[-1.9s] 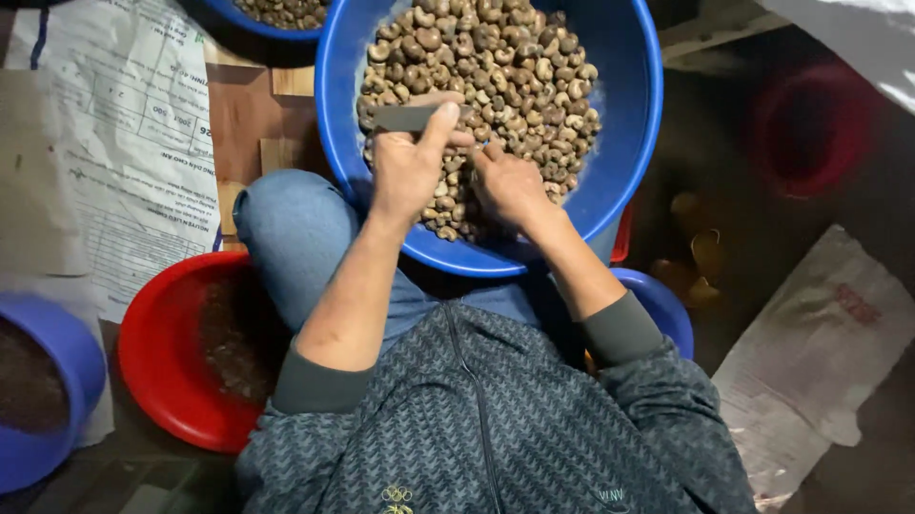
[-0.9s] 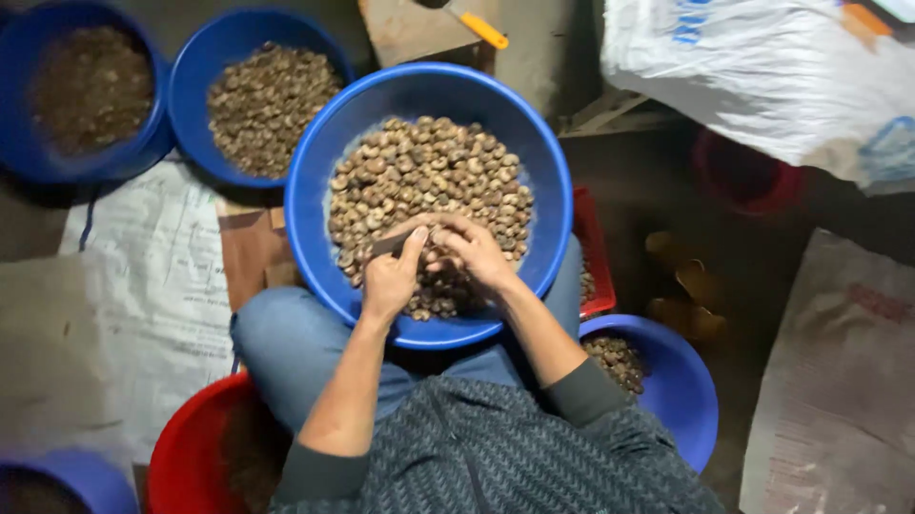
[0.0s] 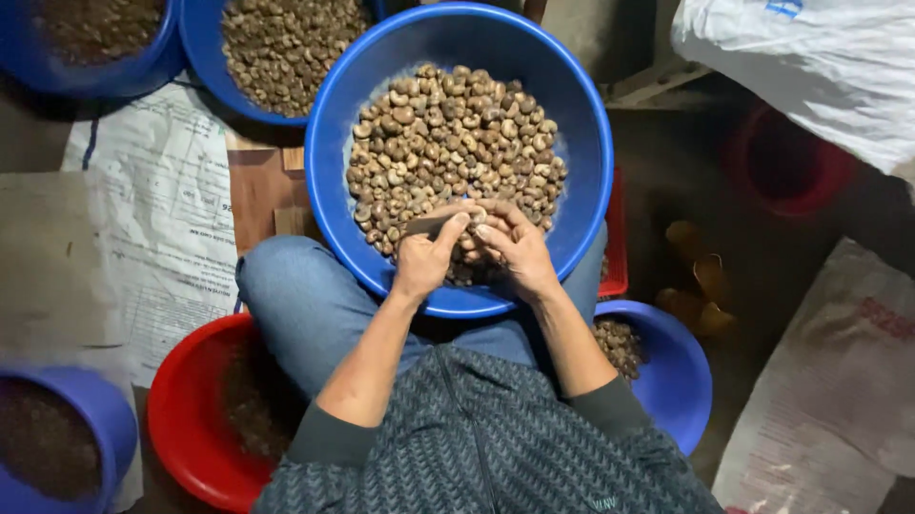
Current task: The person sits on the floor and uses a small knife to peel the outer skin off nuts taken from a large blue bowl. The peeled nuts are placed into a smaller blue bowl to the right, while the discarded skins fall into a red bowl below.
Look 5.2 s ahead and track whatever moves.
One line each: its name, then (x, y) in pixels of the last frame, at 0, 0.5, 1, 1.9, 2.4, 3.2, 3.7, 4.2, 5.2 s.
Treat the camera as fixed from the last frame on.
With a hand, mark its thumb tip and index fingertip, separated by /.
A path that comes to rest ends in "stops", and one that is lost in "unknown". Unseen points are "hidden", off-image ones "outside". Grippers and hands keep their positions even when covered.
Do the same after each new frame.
small knife: (427, 226) (429, 225) (430, 227) (438, 236) (438, 232) (398, 227) (403, 222) (408, 222) (442, 234)
left hand: (473, 217)/(477, 214) (472, 216)/(474, 210) (461, 214)/(466, 206) (476, 225)/(483, 216) (482, 225)/(487, 217) (435, 211)/(441, 201) (434, 207)/(440, 198) (441, 204)/(449, 205) (478, 232)/(482, 224)
right hand: (482, 230)/(484, 204) (476, 236)/(483, 206) (480, 233)/(487, 209) (485, 230)/(480, 208) (492, 226)/(481, 212) (606, 344)/(617, 346) (503, 236)/(495, 217) (461, 262)/(467, 248) (478, 238)/(486, 207)

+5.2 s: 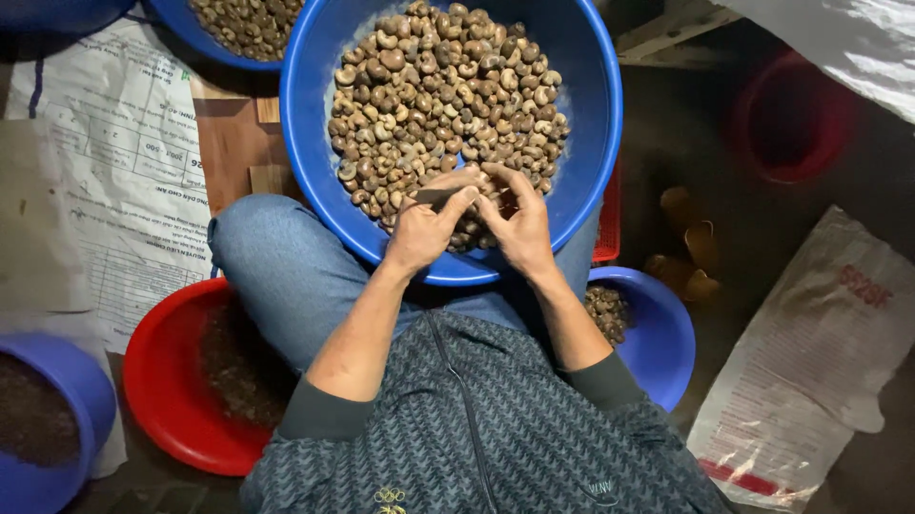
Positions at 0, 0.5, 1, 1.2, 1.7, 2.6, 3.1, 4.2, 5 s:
small knife: (437, 194) (437, 198) (429, 194) (429, 194) (434, 190) (430, 199) (404, 184) (407, 180) (402, 186)
cashew nut: (486, 187) (486, 193) (483, 185) (481, 182) (475, 188) (488, 184) (626, 221) hidden hidden
left hand: (477, 192)/(482, 184) (483, 195)/(484, 188) (480, 187)/(484, 179) (477, 187)/(482, 178) (480, 188)/(485, 181) (479, 190)/(484, 181) (445, 172)/(454, 166) (440, 182)/(440, 182) (435, 179)/(443, 170)
right hand: (476, 200)/(485, 165) (475, 204)/(481, 170) (488, 195)/(491, 165) (485, 192)/(487, 164) (481, 201)/(481, 173) (489, 202)/(491, 170) (628, 218)/(630, 210) (500, 228)/(494, 205) (455, 210)/(459, 197)

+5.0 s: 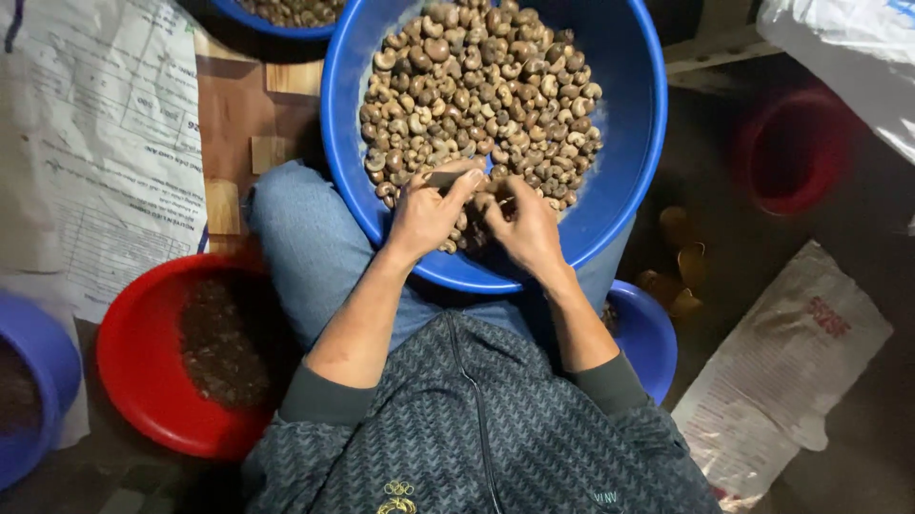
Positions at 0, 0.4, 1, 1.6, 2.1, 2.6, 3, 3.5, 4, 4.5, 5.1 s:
cashew nut: (486, 191) (498, 176) (493, 184) (496, 194) (494, 192) (492, 194) (495, 192) (494, 189) (494, 189) (529, 191) hidden
left hand: (481, 175)/(488, 167) (487, 188)/(493, 178) (491, 186)/(498, 178) (501, 194)/(506, 188) (496, 190)/(502, 183) (504, 198)/(508, 189) (509, 197)/(516, 191) (498, 192)/(504, 187) (505, 189)/(506, 184) (495, 185)/(501, 182) (471, 179)/(475, 173)
right hand: (488, 208)/(493, 194) (507, 185)/(512, 170) (500, 198)/(509, 174) (500, 202)/(511, 173) (492, 206)/(508, 181) (493, 203)/(506, 177) (493, 204)/(504, 182) (500, 200)/(506, 179) (502, 196)/(512, 172) (527, 201)/(542, 182) (614, 339)/(617, 334)

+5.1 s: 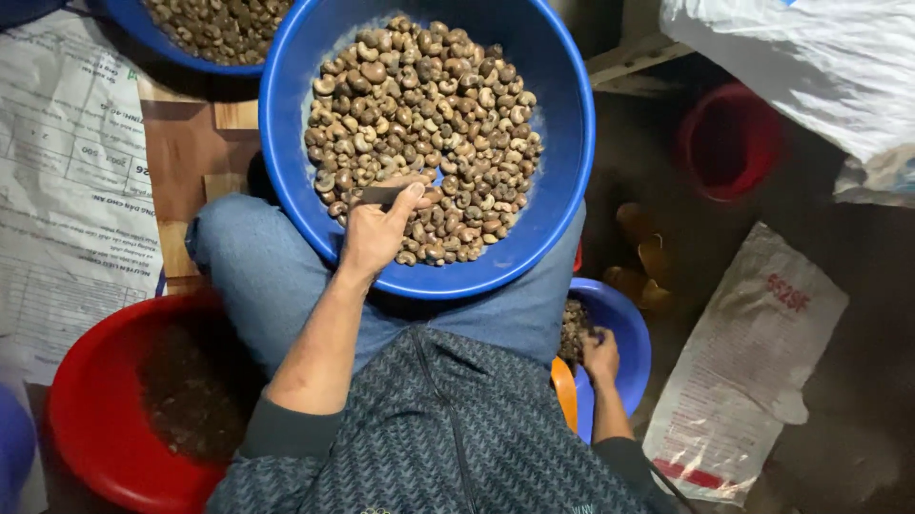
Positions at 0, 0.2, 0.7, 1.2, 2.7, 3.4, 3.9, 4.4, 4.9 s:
small knife: (382, 194) (383, 198) (381, 193) (403, 200) (405, 210) (405, 211) (407, 210) (408, 218) (400, 206)
cashew nut: hidden hidden hidden (455, 188) (453, 207) (453, 208) (456, 207) (461, 211) (525, 213)
left hand: (419, 189)/(424, 183) (425, 192)/(430, 187) (422, 185)/(428, 180) (436, 200)/(445, 192) (451, 208)/(457, 199) (452, 210)/(457, 200) (453, 210)/(459, 202) (459, 213)/(465, 200) (443, 203)/(448, 194)
right hand: (591, 335)/(595, 329) (622, 274)/(632, 268) (493, 194)/(494, 174) (466, 190)/(467, 173) (455, 217)/(459, 191) (454, 216)/(460, 192) (458, 214)/(452, 194) (470, 211)/(456, 195) (531, 207)/(525, 191)

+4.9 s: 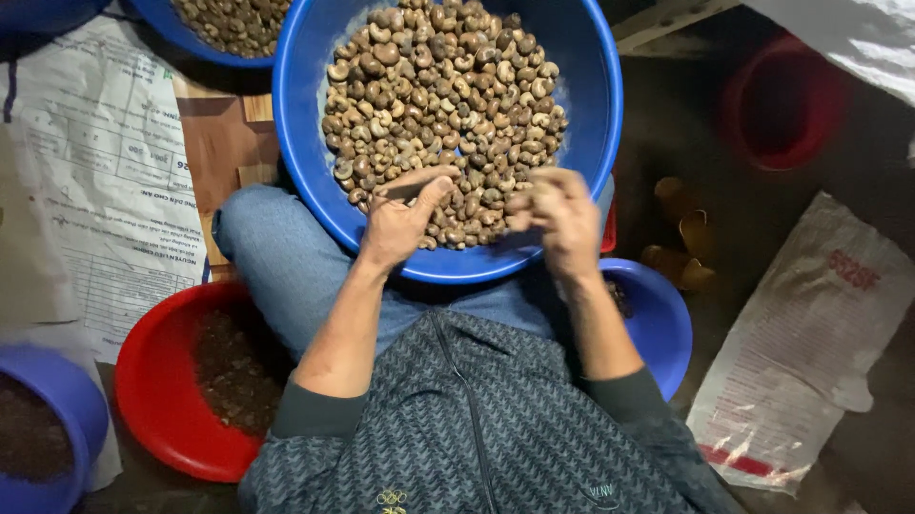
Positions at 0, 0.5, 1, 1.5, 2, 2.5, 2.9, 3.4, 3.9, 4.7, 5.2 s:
small knife: (406, 190) (390, 180) (399, 182) (409, 184) (403, 180) (415, 193) (418, 197) (415, 199) (407, 199) (414, 201) (407, 195)
cashew nut: hidden hidden hidden hidden (496, 137) (475, 168) (470, 180) (470, 183) (470, 183) (468, 189) (466, 193)
left hand: (450, 185)/(455, 176) (430, 169)/(438, 163) (435, 171)/(443, 179) (438, 177)/(444, 177) (437, 177)/(447, 179) (453, 189)/(459, 179) stops
right hand: (542, 186)/(536, 170) (612, 318)/(622, 319) (540, 152)/(537, 135) (504, 150)/(500, 124) (495, 148)/(499, 128) (487, 175)/(483, 161) (481, 183)/(479, 173) (478, 186)/(472, 164) (476, 190)/(473, 167) (467, 201)/(479, 173) (469, 202)/(484, 179)

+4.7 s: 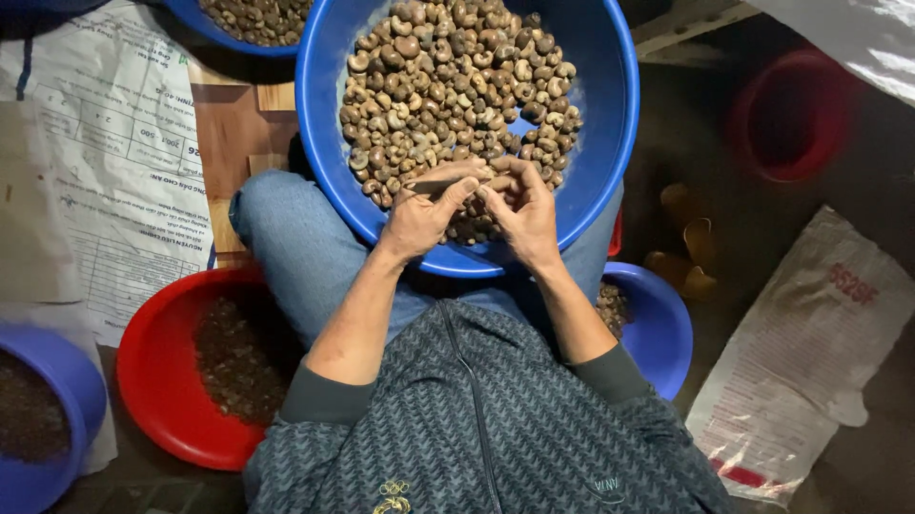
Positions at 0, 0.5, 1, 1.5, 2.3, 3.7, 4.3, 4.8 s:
small knife: (433, 186) (427, 180) (436, 188) (430, 183) (427, 179) (416, 168) (410, 165) (406, 169)
cashew nut: hidden hidden hidden hidden hidden hidden (488, 120) (490, 147)
left hand: (476, 178)/(481, 171) (473, 177)/(483, 171) (481, 182)/(489, 170) (476, 177)/(483, 166) (472, 179)/(477, 174) (451, 158)/(463, 154) (448, 163)/(456, 155) (447, 163)/(449, 154)
right hand: (484, 190)/(497, 163) (484, 192)/(501, 170) (492, 187)/(503, 170) (489, 187)/(500, 171) (479, 191)/(490, 165) (600, 321)/(611, 316) (498, 148)/(491, 124) (486, 167)/(496, 149)

